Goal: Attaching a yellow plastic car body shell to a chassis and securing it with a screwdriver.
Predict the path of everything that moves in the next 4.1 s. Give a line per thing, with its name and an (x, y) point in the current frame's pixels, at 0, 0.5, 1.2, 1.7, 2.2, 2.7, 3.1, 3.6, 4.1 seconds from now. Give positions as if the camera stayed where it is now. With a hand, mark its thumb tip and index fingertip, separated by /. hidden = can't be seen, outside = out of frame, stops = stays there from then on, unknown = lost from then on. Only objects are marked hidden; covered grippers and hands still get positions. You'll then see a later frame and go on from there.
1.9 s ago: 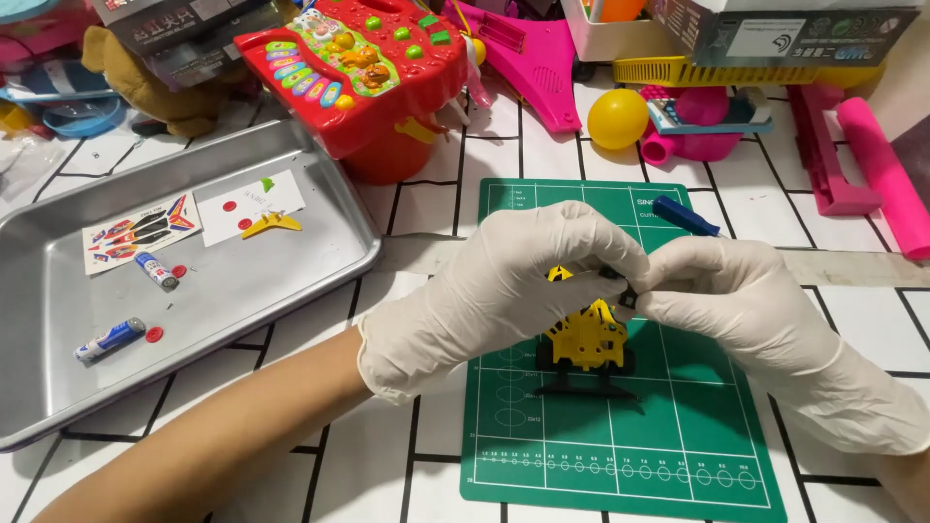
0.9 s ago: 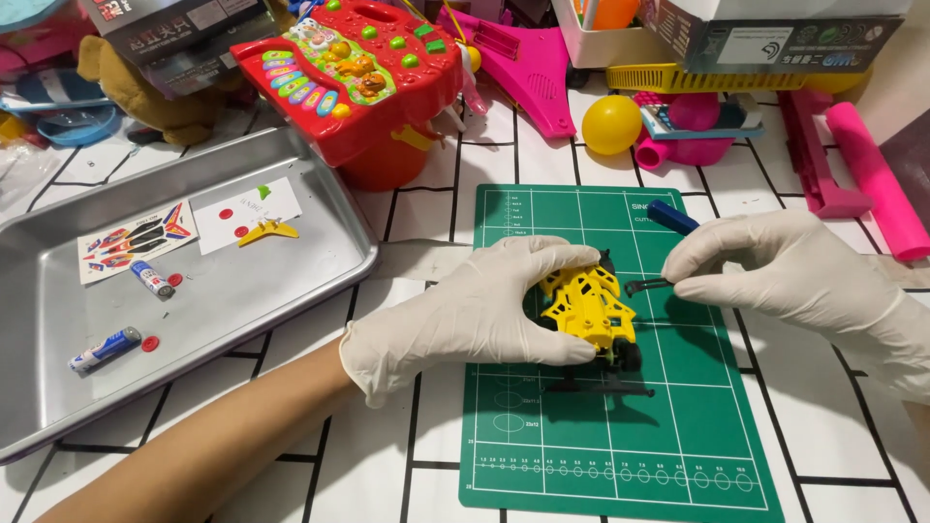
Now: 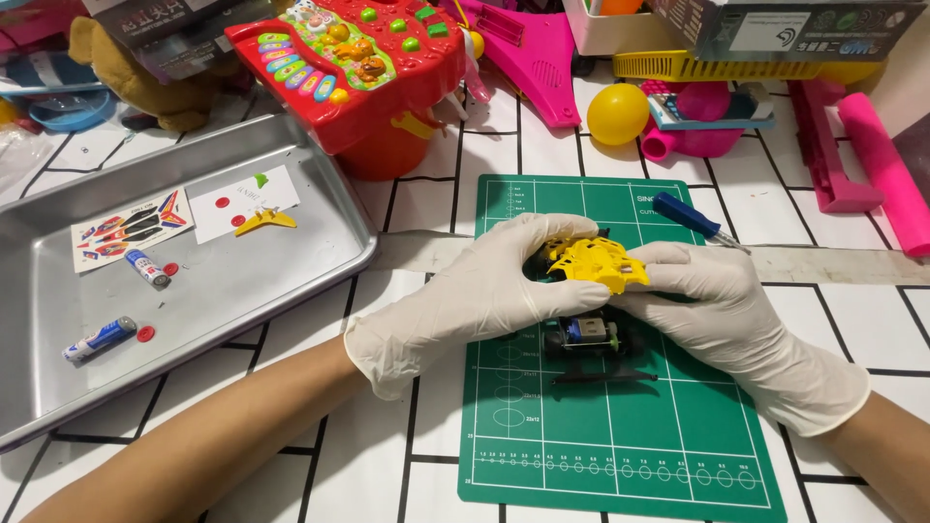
yellow car body shell: (596, 264) (593, 265) (593, 266) (593, 269) (594, 271) (595, 278) (593, 294) stops
left hand: (602, 295)/(595, 230) (592, 296)/(594, 230) (593, 303)/(595, 230) (594, 307)/(596, 232) (593, 308)/(597, 235) (596, 321)/(599, 237) (591, 358)/(600, 247) (575, 368)/(597, 244) (568, 358)/(599, 247)
right hand: (614, 302)/(609, 269) (611, 296)/(605, 269) (618, 280)/(614, 267) (616, 290)/(605, 269) (613, 303)/(589, 285) (690, 294)/(646, 296) (636, 354)/(609, 281) (633, 351)/(613, 285) (626, 355)/(608, 290)

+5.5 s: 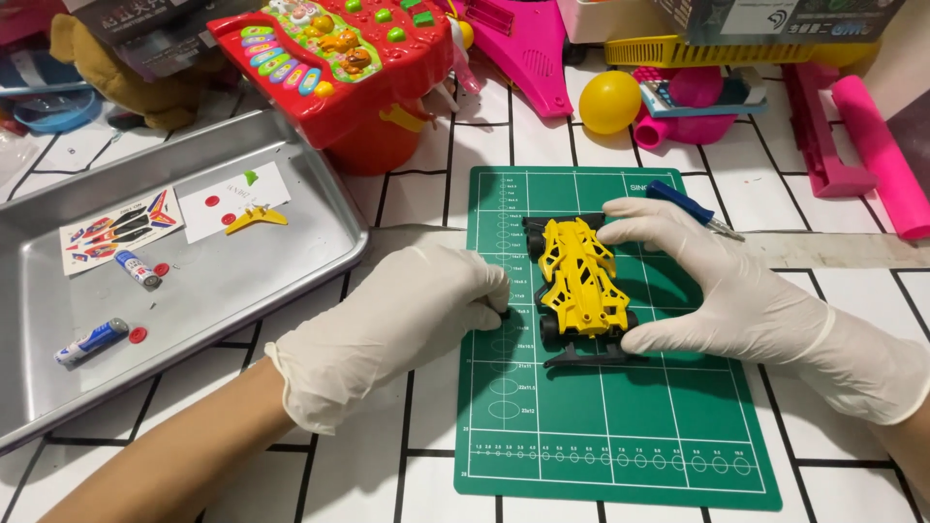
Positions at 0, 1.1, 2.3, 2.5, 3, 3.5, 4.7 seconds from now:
tiny black body lock: (503, 312) (625, 316) hidden hidden hidden hidden hidden
left hand: (486, 321)/(487, 317) (593, 295)/(607, 263) (588, 298)/(603, 266) (588, 304)/(604, 270) stops
right hand: (624, 350)/(602, 238) (635, 312)/(633, 311) (615, 342)/(590, 335) (601, 361)/(591, 342) (600, 362)/(592, 341) (608, 339)/(593, 340) (615, 345)/(600, 345)

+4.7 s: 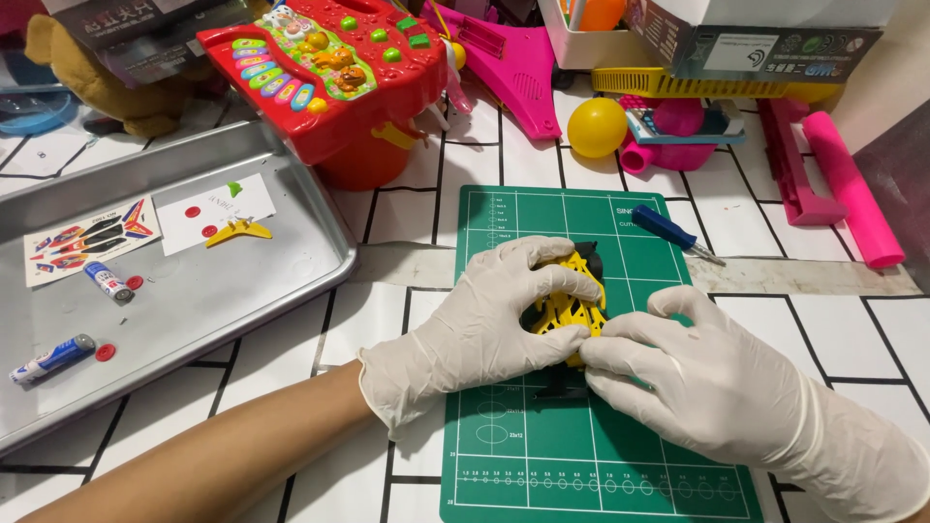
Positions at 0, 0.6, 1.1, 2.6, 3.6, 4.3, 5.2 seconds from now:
yellow car body shell: (570, 304) (569, 305) (570, 305) (610, 324) stops
yellow plastic spoiler: (238, 230) (238, 230) (238, 230) (238, 230) (244, 231) (618, 311) (626, 290)
left hand: (579, 333)/(594, 298) (579, 333)/(594, 298) (579, 331)/(595, 298) (222, 225)/(219, 248) (200, 229)/(225, 234) (583, 314)/(635, 256) (606, 300)/(669, 264)
right hand: (606, 374)/(590, 373) (603, 365)/(599, 375) (601, 365)/(599, 371) (639, 269)/(624, 247) (631, 276)/(618, 261) (638, 316)/(624, 271) (643, 313)/(640, 272)

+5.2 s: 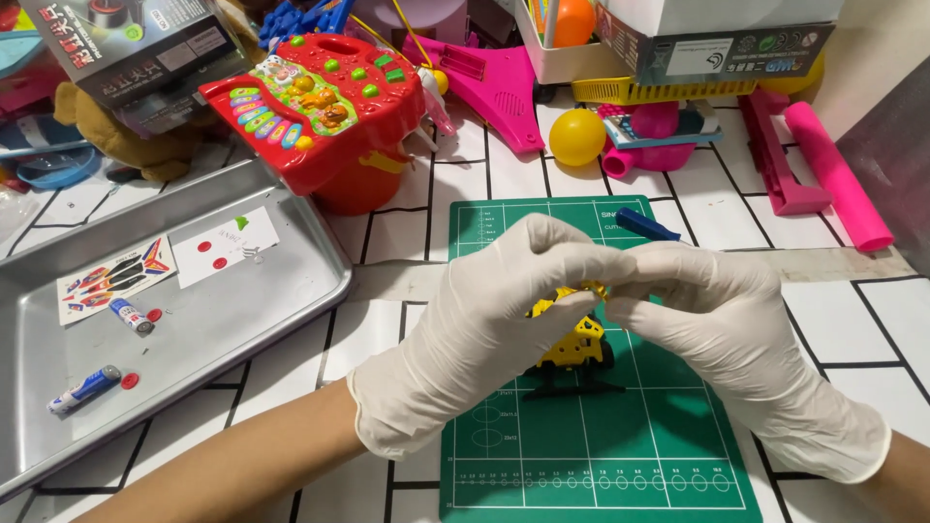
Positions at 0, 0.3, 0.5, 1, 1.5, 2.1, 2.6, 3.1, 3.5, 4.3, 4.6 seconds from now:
yellow plastic spoiler: (593, 289) (595, 311) (589, 320) (572, 331) (565, 345) (565, 345) (563, 341) (560, 340) stops
left hand: (574, 300)/(621, 261) (573, 308)/(573, 295) (568, 315)/(567, 307) (549, 337)/(554, 319) (552, 347)/(554, 331) (550, 347)/(555, 335) (551, 340)/(549, 333) (547, 336)/(544, 334) (543, 338)/(543, 336) (546, 337)/(548, 333) (546, 342)/(549, 332)
right hand: (612, 310)/(606, 271) (613, 308)/(580, 292) (590, 332)/(584, 299) (585, 332)/(576, 318) (578, 341)/(576, 333) (580, 340)/(574, 329) (584, 335)/(575, 327) (583, 331)/(569, 323) (579, 333)/(567, 322) (580, 326)/(569, 322) (584, 336)/(572, 329)

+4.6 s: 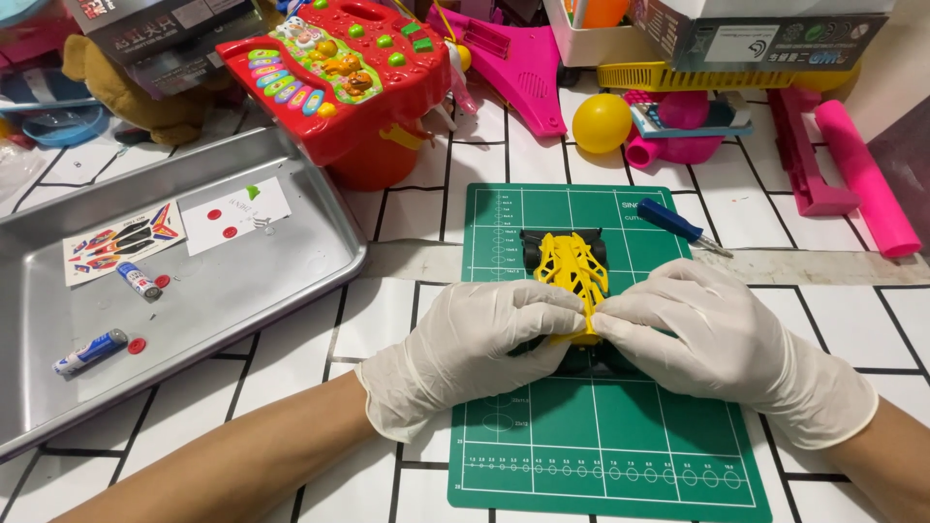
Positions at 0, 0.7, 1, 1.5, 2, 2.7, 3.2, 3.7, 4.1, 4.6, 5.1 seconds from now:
small red roller: (230, 232) (230, 232) hidden hidden hidden (527, 339) (580, 363) (650, 362) (634, 368) (633, 370) (635, 378)
left hand: (569, 333)/(574, 322) (441, 255)/(452, 270) (253, 247)/(291, 247) (253, 235)/(215, 223) (249, 236)/(215, 226) (515, 341)/(541, 314) (575, 356)/(592, 308) (591, 396)/(600, 283) (573, 379)/(596, 299) stops
right hand: (610, 329)/(599, 321) (663, 273)/(631, 267) (677, 247)/(649, 241) (674, 241)/(651, 238) (669, 244)/(650, 239) (598, 353)/(607, 312) (580, 366)/(577, 341) (651, 375)/(667, 368) (635, 385)/(667, 367) (635, 387)/(667, 369) (634, 390)/(673, 380)

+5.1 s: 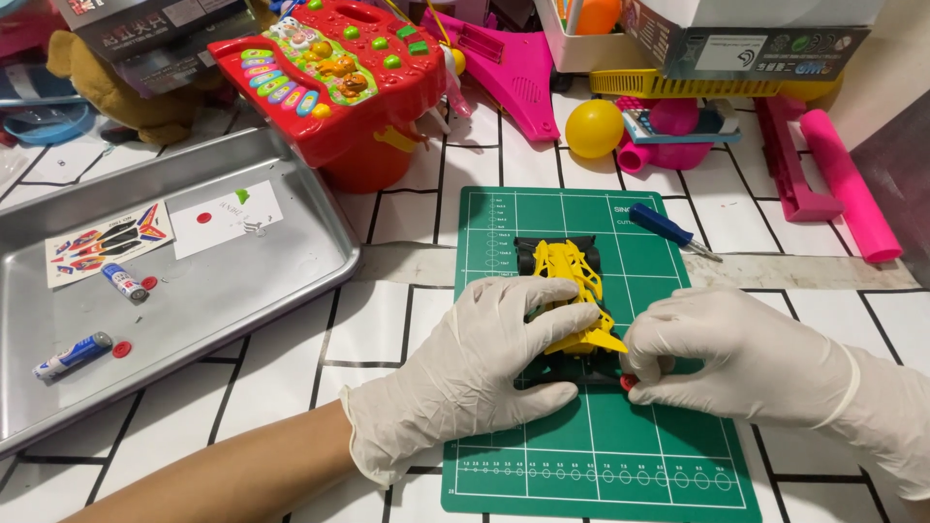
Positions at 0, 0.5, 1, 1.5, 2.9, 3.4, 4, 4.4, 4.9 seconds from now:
yellow car body shell: (571, 291) (571, 291) (571, 291) (571, 291) (571, 291) (571, 291) (584, 303) (587, 324) (587, 326)
black toy car chassis: (578, 365) (578, 365) (578, 365) (578, 365) (578, 365) (578, 365) (581, 371) (587, 399) (588, 402)
yellow plastic spoiler: (590, 340) (590, 340) (590, 340) (590, 340) (590, 340) (590, 340) (590, 340) (601, 378) (599, 380)
small red roller: (629, 382) (630, 383) (632, 388) (632, 388) (632, 388) (632, 388) (632, 388) (641, 419) (640, 420)
small red roller: (203, 216) (203, 216) (203, 216) hidden (563, 324) (598, 284) (629, 247) (602, 260) (599, 263)
left hand: (570, 390)/(594, 310) (571, 394)/(595, 315) (506, 318)/(434, 328) (210, 220)/(189, 213) (548, 328)/(546, 332) (591, 334)/(584, 343) (568, 330)/(580, 276) (569, 348)/(589, 315) (571, 350)/(588, 314)
right hand: (628, 394)/(666, 384) (625, 401)/(663, 383) (647, 368)/(658, 353) (648, 339)/(650, 324) (607, 336)/(610, 293) (600, 332)/(594, 314) (626, 254)/(634, 232) (607, 268)/(601, 250) (607, 265)/(599, 252)

